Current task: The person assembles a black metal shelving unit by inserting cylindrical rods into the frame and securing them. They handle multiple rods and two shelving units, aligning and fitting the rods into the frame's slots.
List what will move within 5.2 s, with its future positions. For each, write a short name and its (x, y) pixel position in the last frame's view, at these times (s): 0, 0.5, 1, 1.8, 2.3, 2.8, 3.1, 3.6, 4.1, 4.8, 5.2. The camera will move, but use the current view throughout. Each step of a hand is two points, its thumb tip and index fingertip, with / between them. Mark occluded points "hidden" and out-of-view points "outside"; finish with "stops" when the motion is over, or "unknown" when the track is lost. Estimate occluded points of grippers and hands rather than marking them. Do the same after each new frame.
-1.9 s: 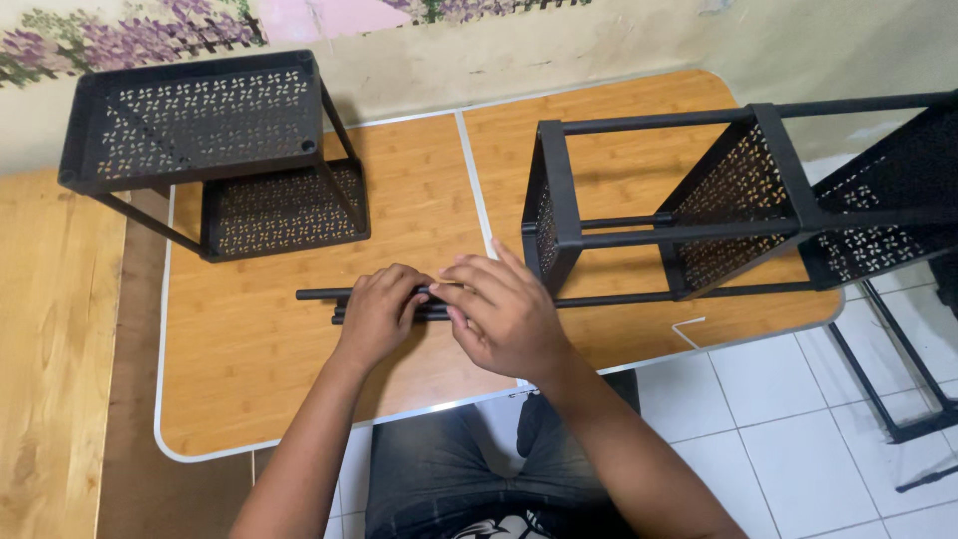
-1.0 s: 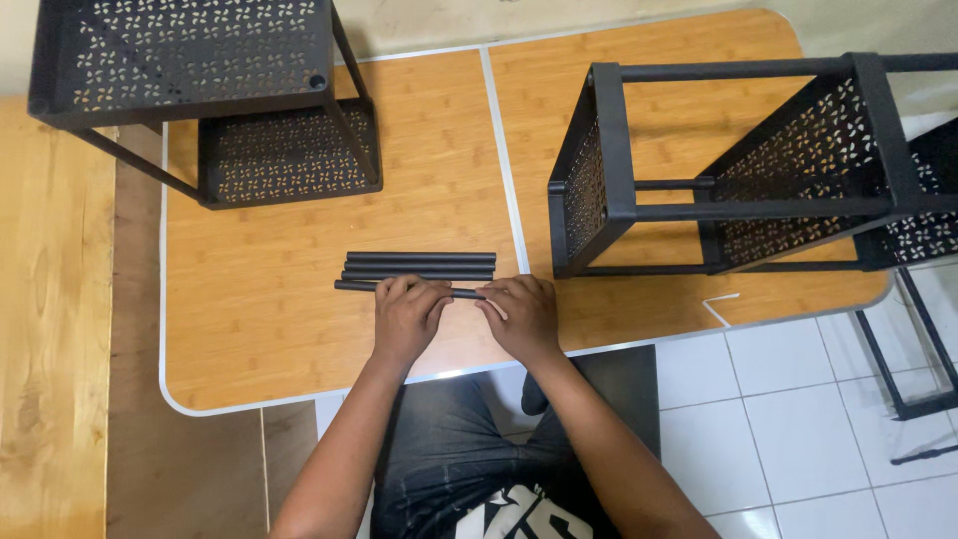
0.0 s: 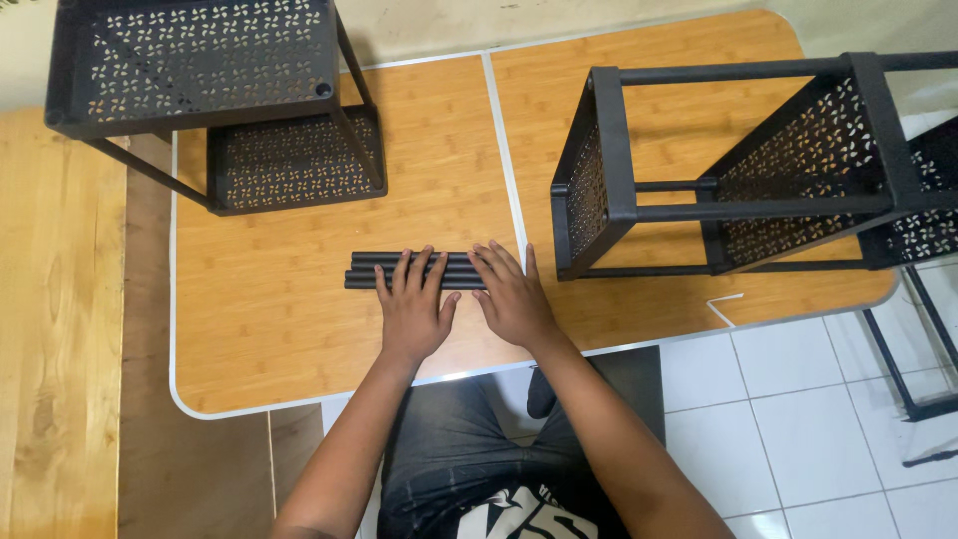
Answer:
left hand: (457, 294)/(442, 255) (457, 294)/(442, 256) (456, 294)/(440, 255) (457, 294)/(439, 254) (446, 296)/(418, 241) (441, 295)/(415, 255) (442, 298)/(412, 252) (443, 299)/(412, 250) (442, 299)/(413, 249) (441, 291)/(404, 236) (336, 201)/(272, 160)
right hand: (475, 293)/(474, 253) (473, 293)/(474, 250) (473, 295)/(475, 250) (472, 293)/(476, 248) (474, 290)/(478, 245) (477, 287)/(473, 249) (477, 288)/(475, 249) (475, 289)/(476, 247) (475, 287)/(476, 245) (473, 289)/(479, 243) (454, 256)/(465, 204)

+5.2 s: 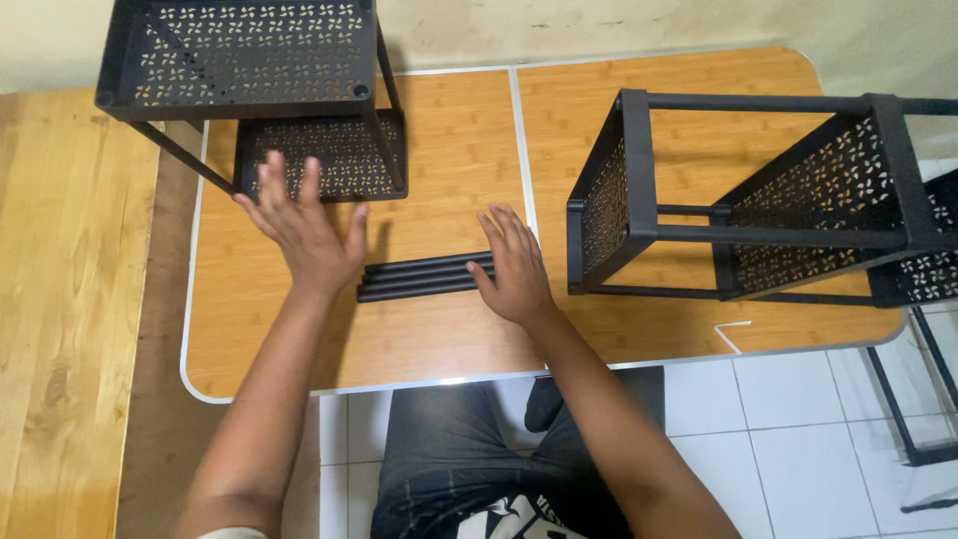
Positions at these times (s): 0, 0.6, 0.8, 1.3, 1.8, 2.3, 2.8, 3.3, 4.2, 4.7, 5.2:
black two-tier shelf unit: (269, 96) (269, 96) (256, 90) (294, 83) (348, 76) (427, 64) (467, 60) (469, 60) (472, 71) stops
black three-tier shelf unit: (810, 198) (810, 198) (810, 198) (810, 198) (810, 198) (810, 198) (810, 198) (810, 198) (821, 207) (834, 217) (823, 213)
bunch of black rods: (434, 277) (414, 270) stops
left hand: (361, 202)/(306, 158) (177, 141)/(114, 131) (182, 138)/(128, 120) (202, 136)/(187, 122) (247, 134)/(237, 118) (323, 114)/(314, 95) (361, 105)/(353, 88) (368, 105)/(360, 90) (586, 227)/(589, 180) (624, 218)/(620, 200) (621, 208)/(616, 197)
right hand: (470, 263)/(485, 213) (353, 194)/(361, 112) (349, 191)/(361, 110) (376, 151)/(412, 84) (437, 127)/(482, 73) (495, 114)/(566, 66) (508, 104)/(604, 71) (490, 104)/(594, 68) (626, 207)/(629, 172) (617, 246)/(629, 219) (617, 239)/(632, 217)

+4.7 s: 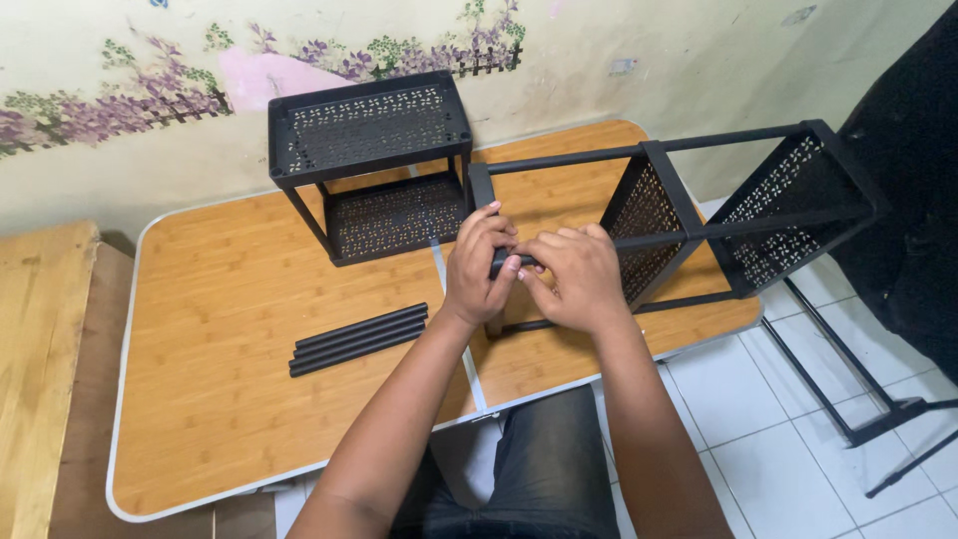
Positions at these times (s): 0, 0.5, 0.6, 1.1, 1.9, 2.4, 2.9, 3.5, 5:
left hand: (517, 254)/(511, 242) (513, 248)/(507, 241) (514, 248)/(508, 241) (517, 248)/(511, 242) (509, 248)/(506, 247) (511, 249)/(507, 245) (515, 257)/(504, 237) (508, 250)/(502, 240) (498, 251)/(493, 241)

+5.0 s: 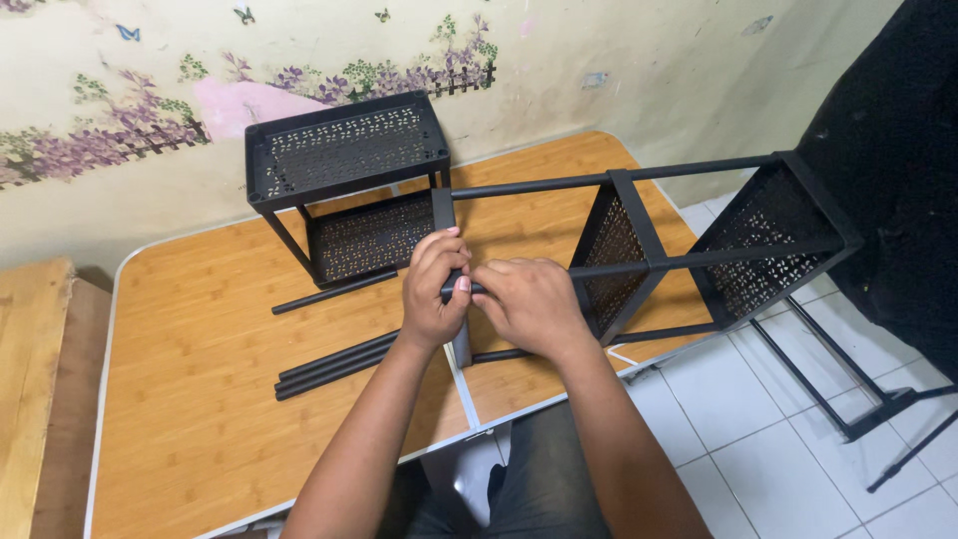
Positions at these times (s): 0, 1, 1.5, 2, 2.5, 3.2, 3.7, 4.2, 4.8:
left hand: (468, 277)/(464, 267) (466, 277)/(466, 271) (466, 276)/(467, 271) (466, 275)/(466, 271) (466, 275)/(466, 271) (447, 274)/(460, 251) (453, 279)/(464, 255) (442, 277)/(464, 263) (455, 274)/(466, 271)

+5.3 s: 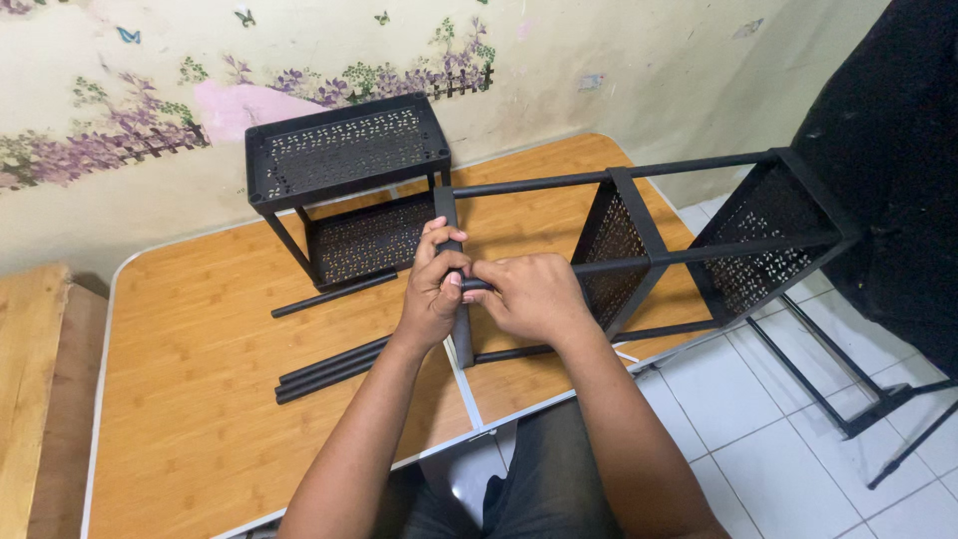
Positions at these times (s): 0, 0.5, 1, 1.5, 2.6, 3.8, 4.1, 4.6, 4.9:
left hand: (461, 277)/(467, 275) (461, 273)/(466, 274) (464, 271)/(466, 271) (466, 272)/(463, 269) (465, 269)/(461, 268) (458, 282)/(449, 236) (456, 281)/(450, 241) (455, 288)/(451, 253) (456, 288)/(451, 252)
right hand: (468, 296)/(483, 281) (467, 295)/(487, 282) (469, 295)/(490, 284) (469, 295)/(493, 285) (466, 294)/(486, 278) (625, 254)/(623, 233) (620, 260)/(624, 234) (608, 265)/(625, 247) (602, 265)/(624, 248)

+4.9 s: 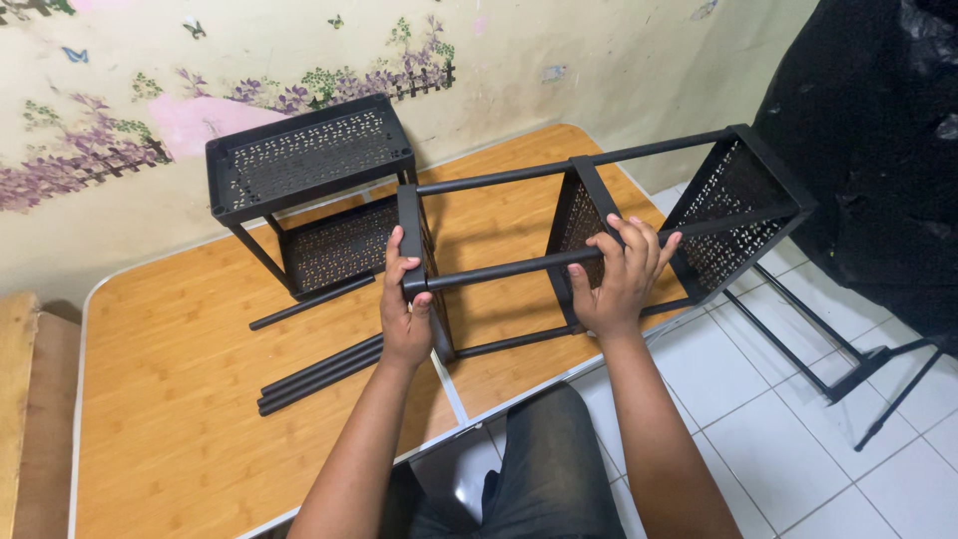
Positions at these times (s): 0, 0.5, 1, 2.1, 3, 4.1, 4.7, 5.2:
black three-tier shelf unit: (591, 240) (607, 260) (623, 300) (625, 312) (624, 297) stops
left hand: (426, 296)/(420, 261) (434, 321)/(428, 311) (451, 381)/(426, 337) (421, 268)/(450, 266) (421, 255)/(440, 263) (440, 269)/(442, 262) stops
right hand: (570, 261)/(591, 243) (593, 306)/(608, 287) (560, 311)/(580, 288) (446, 305)/(452, 271) (447, 295)/(463, 269) (450, 301)/(460, 266) (446, 298)/(462, 263) (451, 288)/(458, 260)

